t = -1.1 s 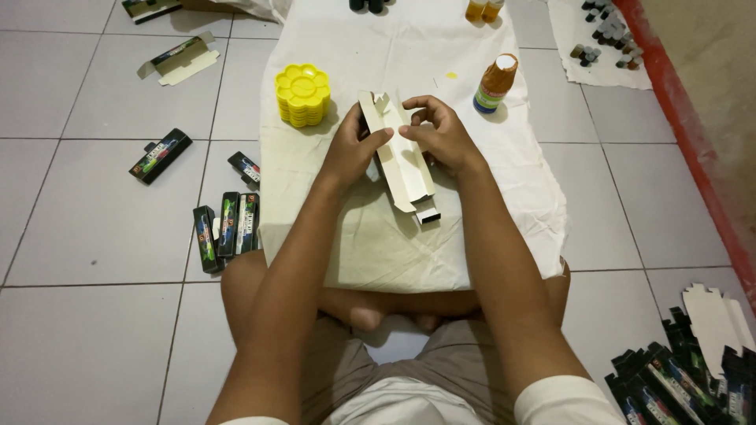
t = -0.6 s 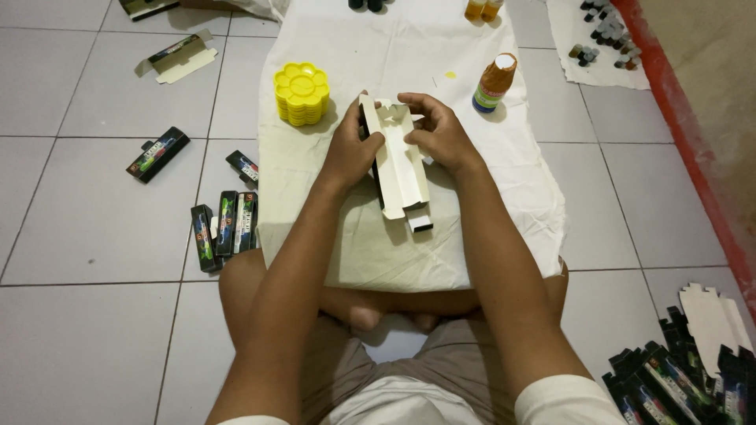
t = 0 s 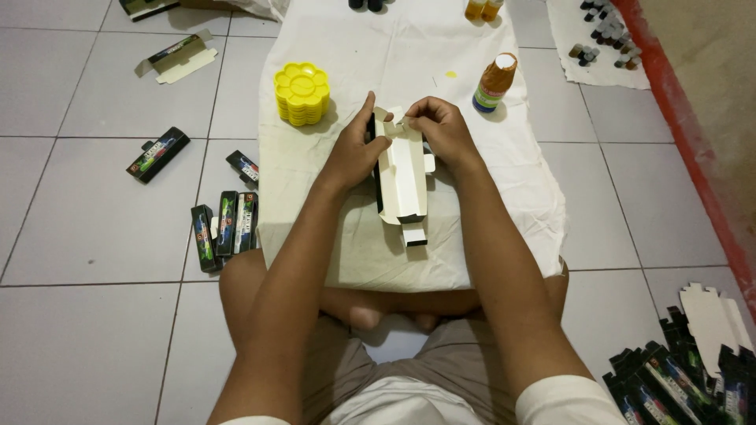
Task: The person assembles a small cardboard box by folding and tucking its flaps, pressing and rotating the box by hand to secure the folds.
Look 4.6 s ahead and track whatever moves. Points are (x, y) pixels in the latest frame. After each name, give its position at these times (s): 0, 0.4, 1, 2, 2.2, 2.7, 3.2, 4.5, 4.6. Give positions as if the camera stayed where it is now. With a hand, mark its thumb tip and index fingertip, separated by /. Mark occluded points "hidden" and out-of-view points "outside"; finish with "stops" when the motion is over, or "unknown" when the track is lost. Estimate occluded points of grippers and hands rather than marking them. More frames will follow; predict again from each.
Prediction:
small black cardboard box with white interior: (400, 170) (401, 172) (399, 173) (392, 177) (392, 177) (394, 177) (397, 179) (401, 130) (400, 100)
left hand: (384, 141)/(370, 94) (394, 134)/(371, 89) (389, 133)/(372, 95) (377, 151)/(375, 95) (377, 151)/(373, 93) (375, 150)/(376, 98) (379, 146)/(376, 95) (393, 155)/(394, 107) (406, 145)/(390, 106)
right hand: (413, 123)/(407, 117) (412, 126)/(405, 120) (405, 127)/(401, 121) (396, 138)/(390, 121) (396, 139)/(395, 114) (401, 135)/(397, 123) (400, 136)/(399, 119) (407, 130)/(419, 103) (408, 131)/(418, 102)

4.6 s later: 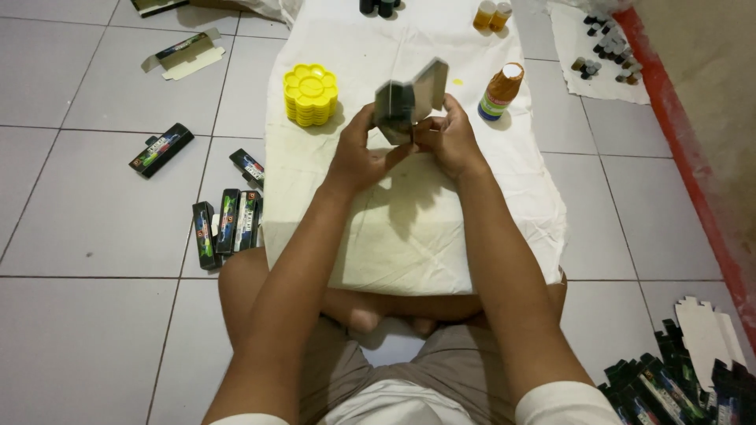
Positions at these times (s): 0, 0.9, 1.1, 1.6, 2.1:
small black cardboard box with white interior: (408, 104) (425, 144) (418, 149) (408, 169) (409, 169)
left hand: (412, 148)/(398, 109) (413, 166)/(406, 121) (404, 163)/(391, 97) (401, 150)/(405, 114) (401, 139)/(402, 120)
right hand: (414, 135)/(425, 106) (448, 118)/(451, 86) (433, 108)/(439, 93) (412, 114)/(405, 115) (410, 120)/(407, 109)

